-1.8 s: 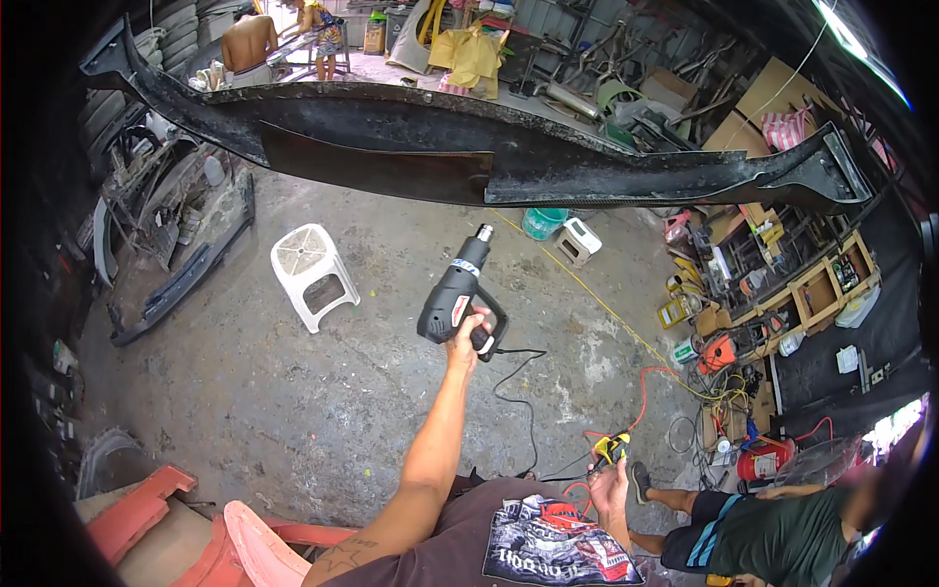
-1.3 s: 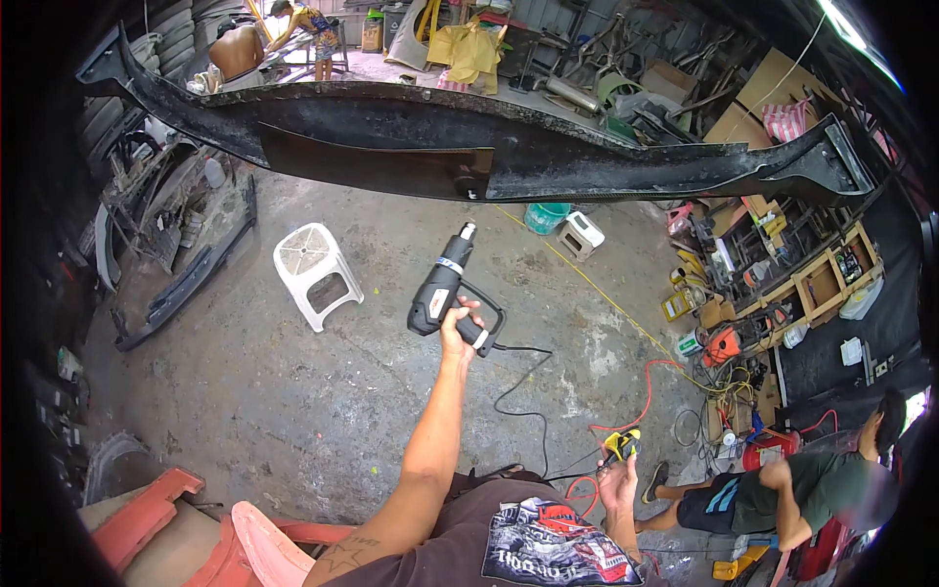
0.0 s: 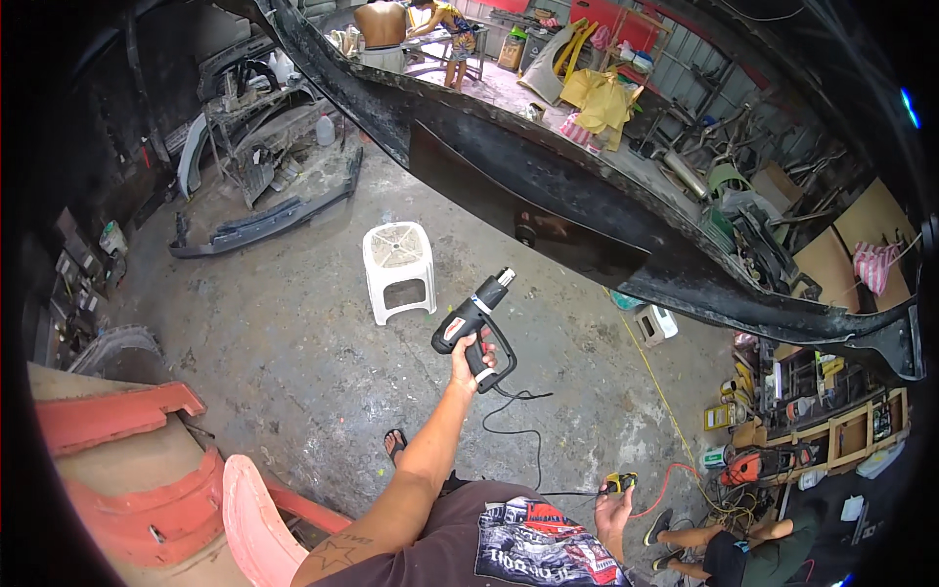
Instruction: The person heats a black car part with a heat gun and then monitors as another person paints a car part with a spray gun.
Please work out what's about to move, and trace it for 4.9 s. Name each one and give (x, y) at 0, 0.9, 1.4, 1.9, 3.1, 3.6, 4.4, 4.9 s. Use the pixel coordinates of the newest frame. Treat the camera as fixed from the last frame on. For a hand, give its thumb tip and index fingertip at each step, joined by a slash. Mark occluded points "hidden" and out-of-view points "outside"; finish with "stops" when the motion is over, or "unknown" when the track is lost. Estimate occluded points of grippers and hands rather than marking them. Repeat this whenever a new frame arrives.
black heat gun: (468, 318) (356, 258) (367, 275) (314, 236) (278, 169) (255, 127) (250, 68) (216, 74)
yellow and black extension cord socket: (618, 483) (585, 492) (563, 486) (519, 483) (472, 416) (448, 387) (379, 432) (358, 433)
left hand: (473, 337)/(488, 330) (354, 275)/(368, 271) (362, 299)/(379, 293) (310, 253)/(326, 251) (272, 187)/(288, 183) (253, 139)/(265, 142) (244, 82)/(257, 78) (211, 86)/(224, 79)
right hand: (636, 485)/(621, 476) (599, 501)/(592, 488) (574, 496)/(570, 483) (536, 492)/(532, 479) (485, 415)/(487, 410) (463, 385)/(465, 384) (384, 438)/(391, 432) (362, 440)/(366, 434)

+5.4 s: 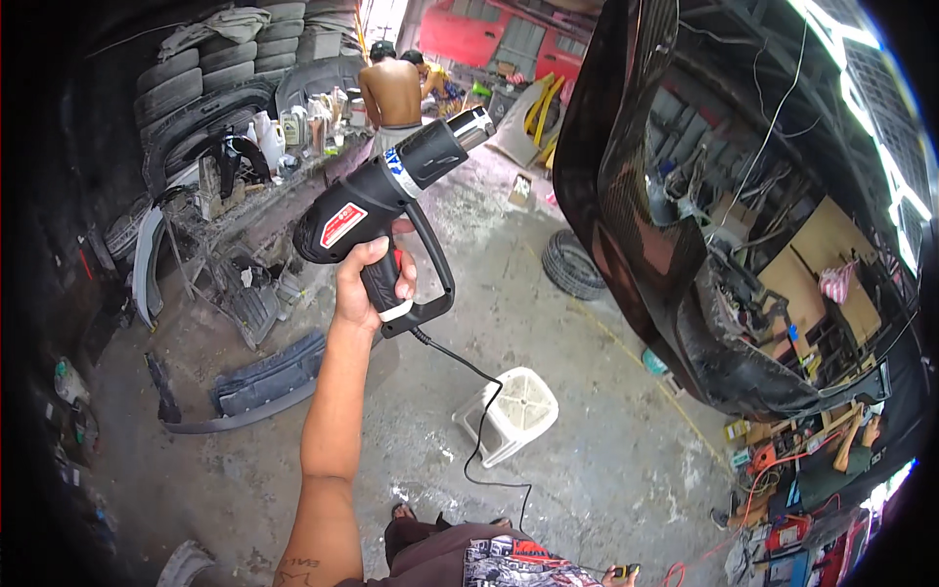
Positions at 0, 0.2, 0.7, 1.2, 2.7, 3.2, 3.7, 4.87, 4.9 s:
black heat gun: (370, 198) (355, 151) (374, 241) (371, 162) (285, 57) (297, 215) (331, 253) (557, 399) (552, 393)
left hand: (375, 241)/(406, 226) (364, 192)/(401, 177) (378, 279)/(393, 270) (366, 200)/(387, 206) (293, 120)/(314, 126) (278, 288)/(278, 268) (313, 402)/(327, 368) (550, 443)/(549, 418) (550, 439)/(547, 413)
right hand: (642, 566)/(636, 565) (644, 568)/(637, 567) (646, 570)/(638, 571) (636, 571)/(629, 570) (637, 574)/(632, 572) (642, 559)/(635, 557) (637, 565)/(631, 562) (624, 581)/(619, 573) (624, 581)/(618, 573)

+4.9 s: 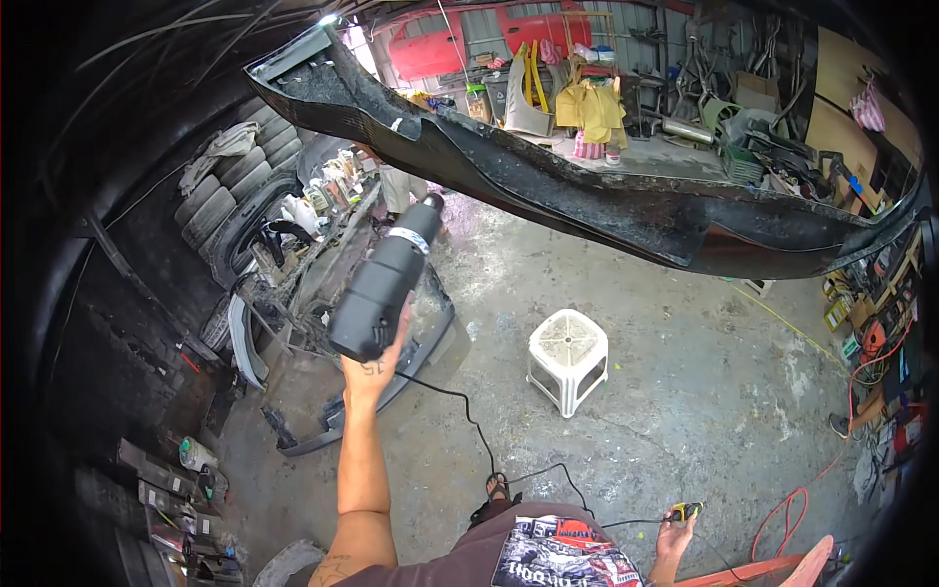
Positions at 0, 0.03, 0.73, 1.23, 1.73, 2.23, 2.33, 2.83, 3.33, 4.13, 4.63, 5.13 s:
black heat gun: (387, 279) (378, 275) (451, 299) (393, 279) (499, 334) (506, 319) (523, 320) (612, 359) (428, 298) (378, 273) (368, 270) (359, 252)
yellow and black extension cord socket: (682, 512) (682, 513) (685, 512) (684, 521) (684, 513) (686, 516) (687, 516) (689, 518) (675, 508) (620, 547) (604, 563) (622, 560)
left hand: (399, 313)/(391, 294) (396, 309)/(388, 291) (462, 328)/(463, 317) (419, 305)/(412, 288) (514, 372)/(515, 356) (521, 352)/(525, 350) (535, 357)/(538, 348) (595, 398)/(596, 390) (449, 324)/(451, 329) (398, 304)/(403, 306) (378, 293)/(386, 295) (363, 275)/(377, 274)
right hand: (694, 515)/(691, 507) (694, 515)/(691, 507) (700, 514)/(693, 507) (698, 524)/(692, 515) (696, 515)/(690, 508) (699, 523)/(693, 515) (698, 522)/(692, 514) (700, 523)/(696, 515) (688, 511)/(684, 503) (625, 553)/(632, 552) (615, 566)/(622, 561) (640, 556)/(636, 556)

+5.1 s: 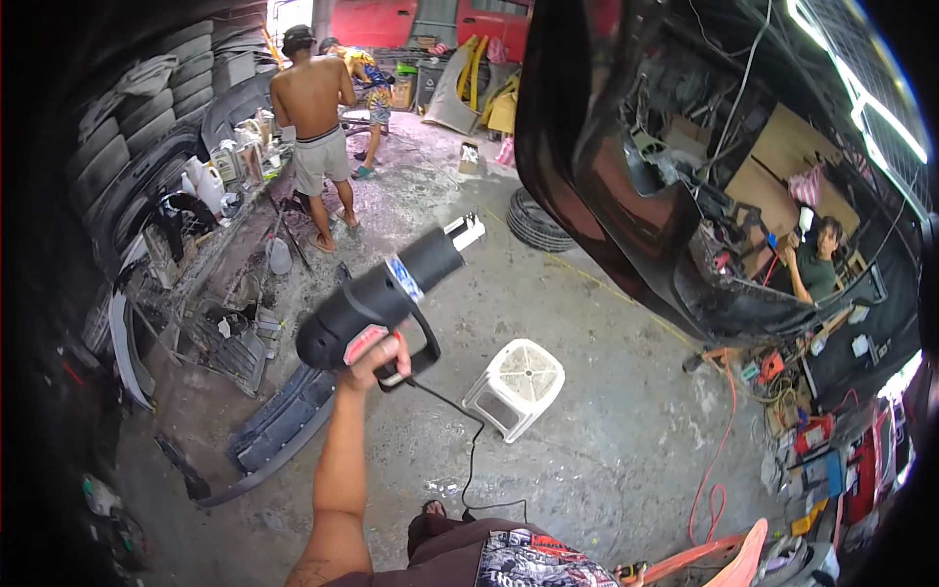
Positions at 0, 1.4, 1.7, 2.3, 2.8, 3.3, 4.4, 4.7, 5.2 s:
black heat gun: (376, 301) (605, 414) (670, 418) (618, 409) (497, 353) (386, 255) (351, 186) (406, 276) (481, 344)
yellow and black extension cord socket: (631, 571) (695, 545) (697, 555) (676, 565) (649, 571) outside outside stops
left hand: (391, 343)/(405, 338) (609, 448)/(607, 442) (661, 453)/(666, 438) (606, 448)/(609, 434) (495, 399)/(506, 385) (415, 313)/(421, 287) (386, 244)/(388, 250) (428, 326)/(426, 325) (488, 387)/(484, 383)
right hand: (647, 564)/(641, 565) (701, 554)/(698, 545) (701, 565)/(698, 555) (683, 574)/(681, 564) (662, 576)/(658, 567) outside/(639, 585) outside outside outside

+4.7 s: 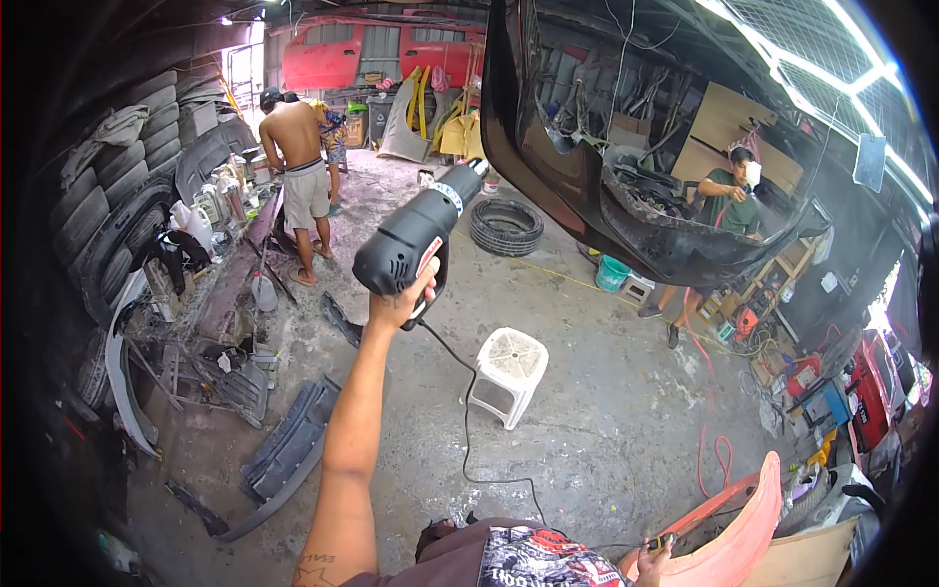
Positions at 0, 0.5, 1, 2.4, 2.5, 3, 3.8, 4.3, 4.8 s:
black heat gun: (417, 232) (473, 285) (403, 219) (432, 264) (454, 281) (527, 324) (491, 306) (461, 293) (486, 346)
yellow and black extension cord socket: (660, 543) (663, 547) (658, 550) (683, 505) (684, 503) (677, 505) (662, 524) (664, 535) (682, 516)
left hand: (436, 264)/(433, 267) (484, 316)/(481, 317) (424, 254)/(427, 235) (459, 289)/(454, 298) (478, 311)/(471, 297) (547, 353)/(540, 335) (507, 339)/(508, 322) (468, 334)/(467, 313) (497, 379)/(498, 367)
right hand: (673, 538)/(669, 535) (676, 543)/(671, 540) (670, 545)/(668, 541) (695, 510)/(691, 503) (694, 507)/(688, 501) (686, 512)/(680, 505) (678, 524)/(670, 518) (680, 531)/(674, 526) (690, 523)/(686, 517)

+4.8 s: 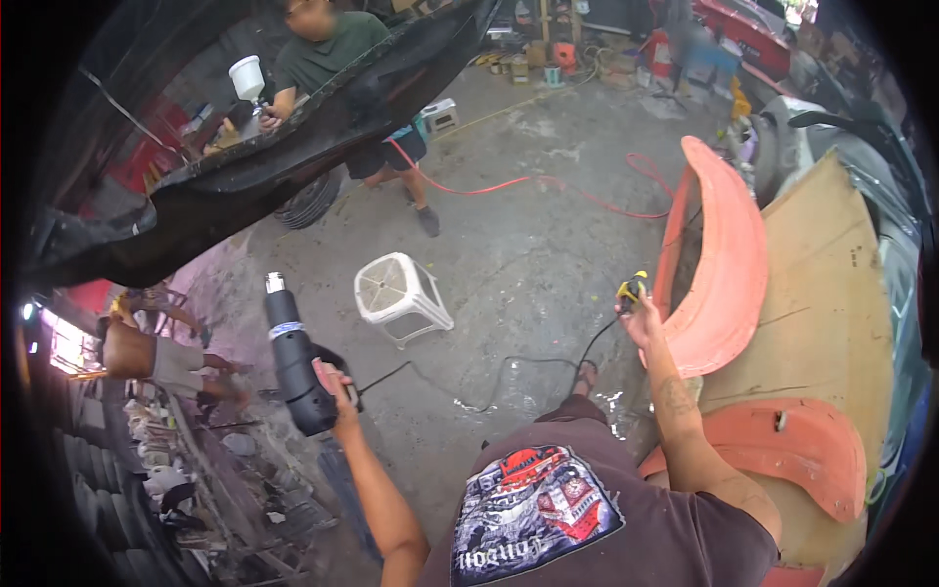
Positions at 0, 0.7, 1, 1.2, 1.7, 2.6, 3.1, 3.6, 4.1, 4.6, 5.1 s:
black heat gun: (296, 361) (415, 218) (436, 178) (423, 174) (439, 169) (484, 122) (501, 86) (519, 54) (546, 16) (550, 7) (553, 23)
yellow and black extension cord socket: (632, 291) (661, 232) (672, 217) (667, 204) (686, 136) (697, 75) (696, 76) (675, 69) (665, 67) (700, 58) (707, 71)
left hand: (329, 372)/(324, 359) (446, 227)/(447, 233) (465, 196)/(465, 196) (451, 190)/(453, 196) (469, 182)/(467, 182) (506, 130)/(512, 141) (521, 91)/(523, 96) (536, 58)/(533, 62) (560, 22)/(557, 22) (561, 16)/(559, 21) (568, 31)/(567, 34)
right hand: (646, 291)/(638, 287) (676, 239)/(665, 232) (684, 224)/(674, 217) (679, 212)/(672, 207) (699, 143)/(690, 137) (709, 82)/(696, 77) (704, 80)/(696, 76) (684, 71)/(674, 70) (675, 67)/(666, 67) (708, 59)/(700, 58) (713, 73)/(707, 71)

